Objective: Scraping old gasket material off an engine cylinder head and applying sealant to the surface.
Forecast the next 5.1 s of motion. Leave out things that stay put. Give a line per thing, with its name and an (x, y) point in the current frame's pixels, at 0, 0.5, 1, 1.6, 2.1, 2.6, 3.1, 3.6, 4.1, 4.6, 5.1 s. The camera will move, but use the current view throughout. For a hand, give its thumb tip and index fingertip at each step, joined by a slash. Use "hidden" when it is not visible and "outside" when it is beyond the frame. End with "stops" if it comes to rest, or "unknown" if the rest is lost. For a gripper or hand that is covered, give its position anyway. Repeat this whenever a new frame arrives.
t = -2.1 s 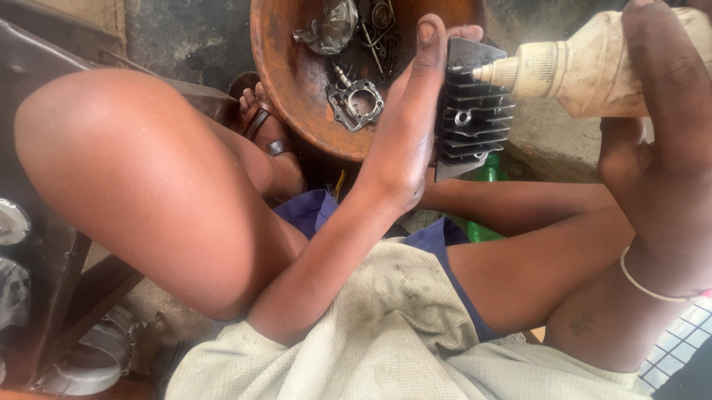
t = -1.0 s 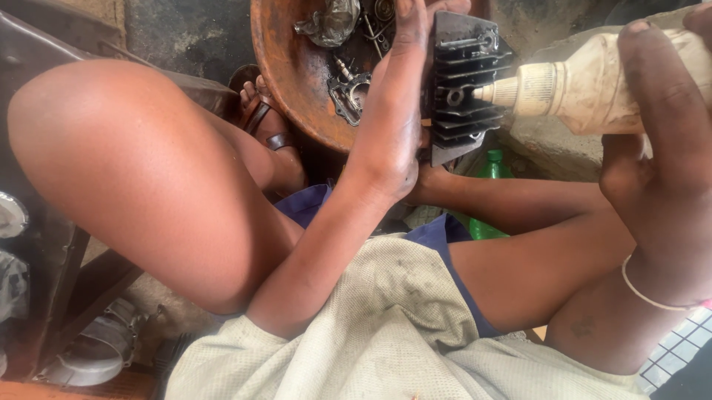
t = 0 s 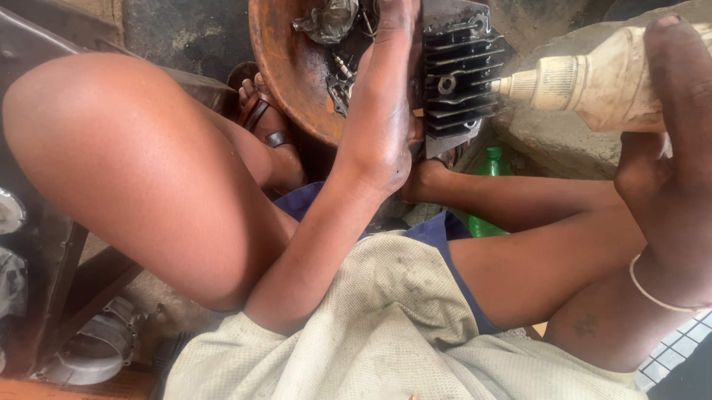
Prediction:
cream plastic squeeze bottle with nozzle: (629, 80) (626, 77) (607, 81) (599, 88) (615, 99) (620, 96) (615, 95) (596, 99) (585, 102) (586, 108) (615, 106)
left hand: (379, 13)/outside (387, 7)/(462, 1) (397, 6)/outside (388, 21)/outside (375, 16)/outside (375, 16)/outside (373, 16)/outside (374, 17)/outside (372, 20)/outside (366, 17)/outside (362, 14)/outside
right hand: (650, 99)/(658, 38) (657, 111)/(660, 52) (657, 131)/(640, 58) (647, 134)/(621, 68) (648, 122)/(640, 58) (650, 110)/(648, 65) (641, 105)/(637, 58) (660, 119)/(619, 53) (661, 126)/(609, 56) (649, 140)/(608, 78) (664, 131)/(642, 71)

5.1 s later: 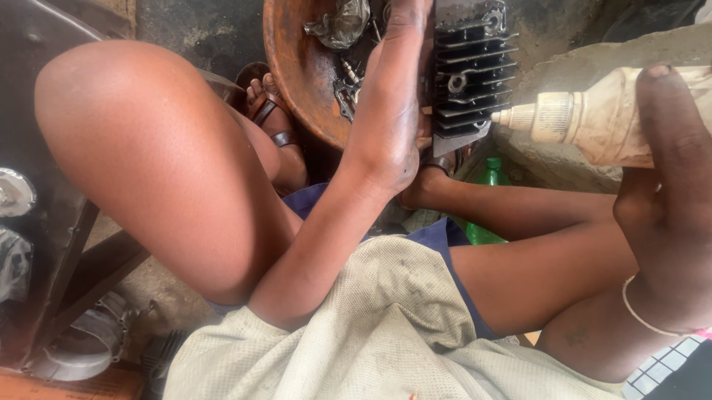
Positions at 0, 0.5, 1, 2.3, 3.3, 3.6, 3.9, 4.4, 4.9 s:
black finned cylinder head: (469, 72) (467, 71) (467, 68) (464, 63) (465, 63) (469, 63) (471, 59) (464, 65) (439, 78)
cream plastic squeeze bottle with nozzle: (629, 117) (639, 114) (608, 123) (617, 126) (600, 129) (589, 130) (588, 130) (651, 128) (650, 132)
left hand: (392, 7)/outside (389, 5)/outside (395, 6)/outside (386, 4)/outside (387, 3)/outside (391, 3)/outside (395, 5)/(459, 6) (388, 2)/outside (447, 37)/outside
right hand: (673, 143)/(660, 83) (666, 133)/(661, 88) (674, 156)/(632, 101) (665, 147)/(634, 101) (656, 162)/(621, 114) (639, 151)/(606, 118) (632, 144)/(599, 111) (639, 155)/(657, 116) (640, 158)/(688, 115)

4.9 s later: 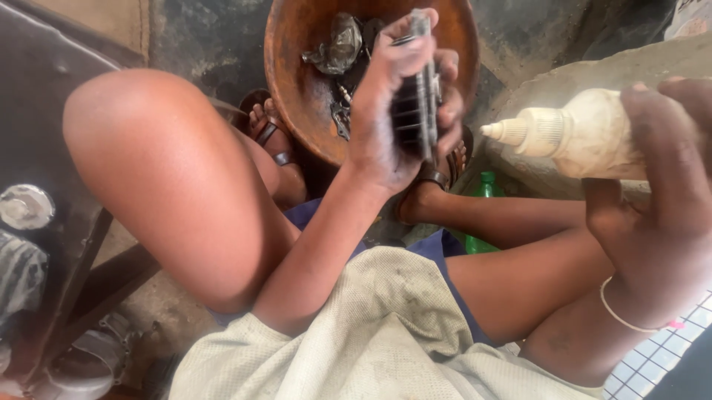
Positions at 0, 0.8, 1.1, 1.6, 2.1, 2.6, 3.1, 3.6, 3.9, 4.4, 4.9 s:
black finned cylinder head: (416, 91) (469, 102) (469, 106) (466, 110) (469, 113) (467, 111) (468, 106) (464, 107) (457, 102) (461, 98) (458, 94)
cream plastic squeeze bottle with nozzle: (612, 133) (630, 95) (630, 78) (644, 69) (647, 58) (660, 54) (668, 54) (623, 90) (582, 94) (591, 75) (577, 78)
left hand: (418, 54)/(441, 18) (438, 50)/(496, 53) (433, 44)/(480, 61) (434, 47)/(496, 56) (439, 49)/(499, 60) (437, 48)/(502, 58) (431, 41)/(500, 49) (427, 43)/(486, 52) (423, 38)/(486, 43) (426, 34)/(471, 47) (422, 31)/(474, 42)
right hand: (608, 158)/(640, 116) (654, 153)/(656, 85) (668, 140)/(667, 75) (676, 137)/(673, 67) (690, 125)/(685, 52) (690, 116)/(681, 48) (690, 123)/(684, 57) (665, 127)/(638, 67) (640, 148)/(601, 82) (665, 129)/(618, 68) (646, 130)/(596, 68)

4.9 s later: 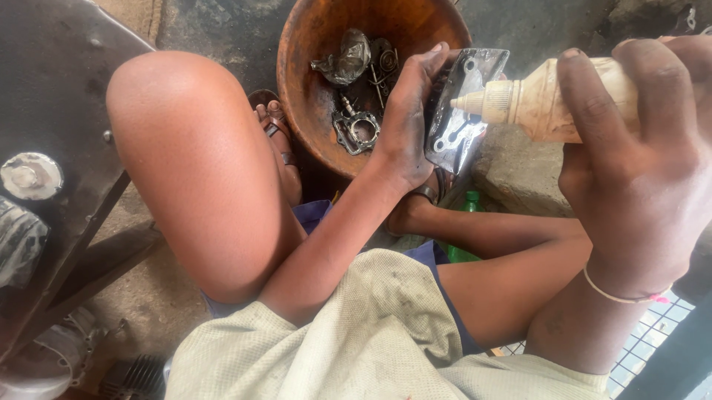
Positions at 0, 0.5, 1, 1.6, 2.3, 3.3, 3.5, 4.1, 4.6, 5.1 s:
black finned cylinder head: (464, 109) (460, 106) (454, 99) (447, 91) (444, 91) (457, 97) (457, 99) (453, 97) stops
cream plastic squeeze bottle with nozzle: (570, 100) (551, 111) (549, 124) (547, 137) (562, 138) (595, 103) (593, 102) (561, 118) (553, 116) (551, 116)
left hand: (436, 51)/(480, 65) (428, 45)/(480, 59) (420, 39)/(472, 52) (409, 32)/(465, 45) (405, 31)/(460, 41) (423, 33)/(479, 47) (425, 39)/(480, 52) (417, 34)/(472, 48) stops
right hand: (625, 149)/(588, 92) (599, 153)/(565, 101) (595, 159)/(559, 114) (588, 171)/(552, 129) (600, 180)/(561, 121) (647, 150)/(611, 91) (646, 149)/(606, 90) (602, 149)/(568, 100) (591, 147)/(560, 105) (594, 150)/(552, 98)

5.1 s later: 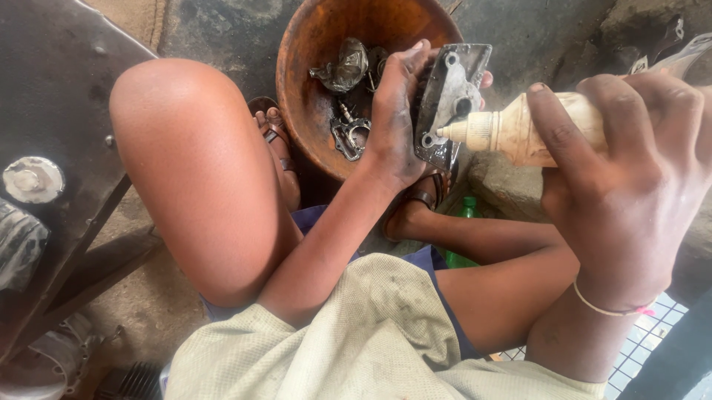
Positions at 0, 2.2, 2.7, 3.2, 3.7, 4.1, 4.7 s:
black finned cylinder head: (451, 104) (405, 126) (397, 121) (416, 109) (405, 90) (393, 84) (392, 136)
cream plastic squeeze bottle with nozzle: (550, 129) hidden hidden (554, 162) (600, 168) (598, 147) (646, 145)
left hand: (417, 45)/(470, 58) (414, 135)/(407, 116) (406, 134)/(398, 114) (428, 123)/(419, 106) (407, 106)/(412, 85) (393, 124)/(400, 101) (391, 141)/(396, 118)

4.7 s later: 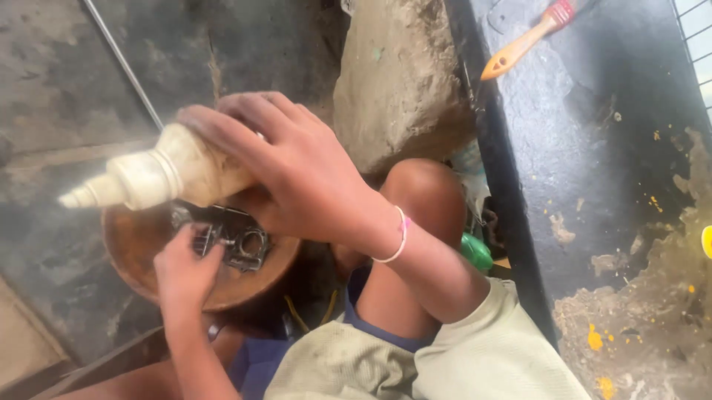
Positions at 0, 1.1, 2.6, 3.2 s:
black finned cylinder head: (209, 238) (197, 220) outside outside
left hand: (211, 243)/(197, 226) (223, 231)/(219, 213) outside outside
right hand: (242, 186)/(184, 108) (241, 204)/(176, 116) (338, 218)/(332, 216) (330, 217)/(324, 214)

